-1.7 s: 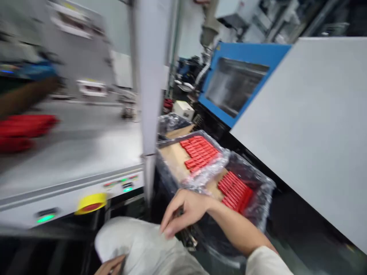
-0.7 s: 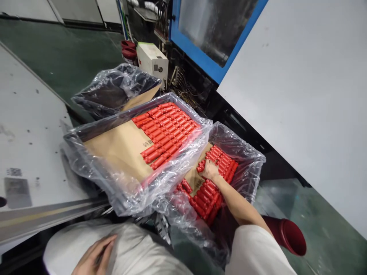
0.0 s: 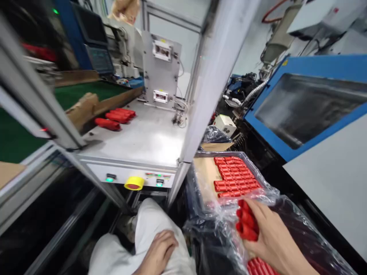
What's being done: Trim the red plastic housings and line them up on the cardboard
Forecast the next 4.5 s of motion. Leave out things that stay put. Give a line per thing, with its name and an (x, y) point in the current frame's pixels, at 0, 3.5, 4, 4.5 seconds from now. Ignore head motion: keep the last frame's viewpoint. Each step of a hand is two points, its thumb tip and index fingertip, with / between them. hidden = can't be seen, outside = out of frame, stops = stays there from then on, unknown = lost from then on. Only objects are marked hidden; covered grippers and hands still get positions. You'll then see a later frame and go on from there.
bunch of red plastic housings: (247, 221) (175, 139) stops
red plastic housing: hidden (140, 104) (136, 97) (128, 83)
right hand: (244, 232)/(239, 198) (139, 103)/(143, 105) unknown

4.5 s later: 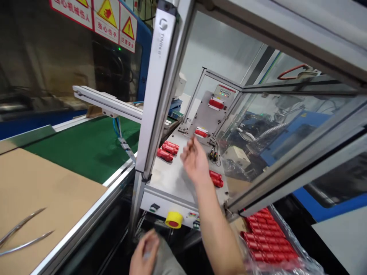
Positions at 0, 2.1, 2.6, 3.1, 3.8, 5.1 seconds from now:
metal cutting pliers: (23, 235) (23, 235) (23, 235) (23, 235) outside outside
red plastic housing: hidden hidden (114, 143) (54, 147) hidden hidden

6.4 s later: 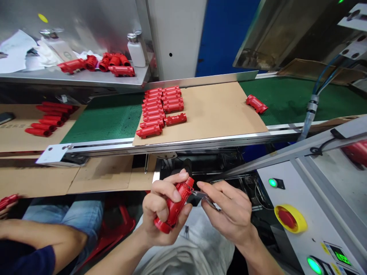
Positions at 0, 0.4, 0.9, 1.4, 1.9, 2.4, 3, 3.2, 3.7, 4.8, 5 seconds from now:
metal cutting pliers: (206, 199) (210, 198) (215, 200) (219, 197) (220, 198) (219, 198) (235, 195) (223, 204) (217, 199) (212, 204) (211, 205)
red plastic housing: (174, 204) (179, 206) (181, 208) (184, 207) (185, 208) (185, 208) (183, 210) (183, 212) (185, 214) (194, 213) (195, 214)
left hand: (186, 201)/(168, 220) (189, 201)/(173, 222) (192, 205)/(174, 224) (195, 204)/(178, 224) (194, 204)/(179, 223) (194, 206)/(179, 224) (190, 207)/(175, 225) (191, 209)/(175, 229) (191, 213)/(179, 231) (199, 216)/(207, 177) (197, 217)/(207, 178)
right hand: (207, 195)/(200, 184) (212, 197)/(205, 178) (215, 198)/(206, 180) (220, 198)/(210, 181) (220, 197)/(211, 179) (219, 196)/(210, 179) (221, 196)/(220, 177) (220, 202)/(215, 182) (226, 197)/(213, 184) (199, 211)/(196, 206) (197, 212)/(195, 209)

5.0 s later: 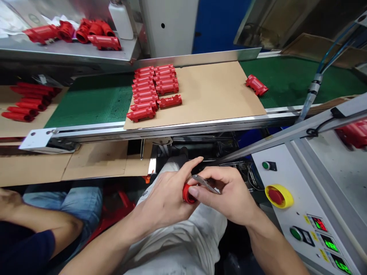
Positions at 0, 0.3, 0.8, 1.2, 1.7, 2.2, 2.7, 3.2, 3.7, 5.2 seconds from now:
metal cutting pliers: (205, 183) (207, 185) (213, 194) (212, 193) (211, 194) (211, 191) (219, 193) (214, 189) (212, 187) (217, 190)
left hand: (192, 196)/(202, 160) (193, 195)/(203, 162) (196, 195)/(206, 161) (194, 198)/(205, 162) (194, 198)/(205, 162) (192, 195)/(203, 160) (197, 196)/(210, 171) (198, 198)/(213, 174) stops
right hand: (191, 190)/(190, 188) (194, 189)/(192, 189) (213, 190)/(205, 171) (211, 191)/(205, 172) (211, 191)/(205, 171) (210, 189)/(205, 174) (220, 189)/(215, 168) (215, 186)/(212, 167) (216, 185)/(213, 166) (214, 187)/(210, 169)

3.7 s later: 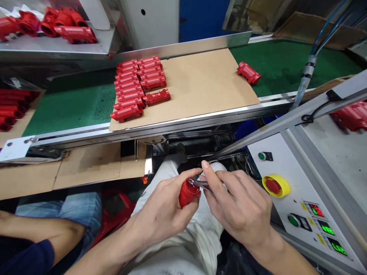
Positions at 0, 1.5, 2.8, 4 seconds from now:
red plastic housing: (189, 192) (190, 194) (192, 196) (193, 200)
left hand: (192, 197)/(206, 172) (193, 199)/(206, 170) (191, 203)/(208, 178) (190, 205)/(204, 196)
right hand: (211, 182)/(205, 164) (208, 185)/(202, 166) (206, 186)/(198, 171) (206, 186)/(198, 174)

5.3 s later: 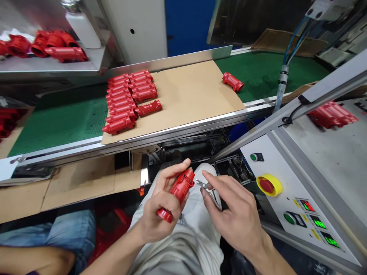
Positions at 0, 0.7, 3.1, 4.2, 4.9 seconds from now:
metal cutting pliers: (209, 191) (214, 189) (250, 199) (247, 200) (251, 208)
red plastic housing: (177, 195) (165, 188) (159, 105) stops
red plastic housing: (233, 82) (233, 82) hidden (223, 198) (227, 203)
left hand: (184, 196)/(175, 218) (171, 192)/(165, 179) unknown
right hand: (209, 193)/(203, 172) (207, 192)/(202, 177) (245, 194)/(240, 183) (226, 194)/(219, 190) (246, 202)/(240, 179)

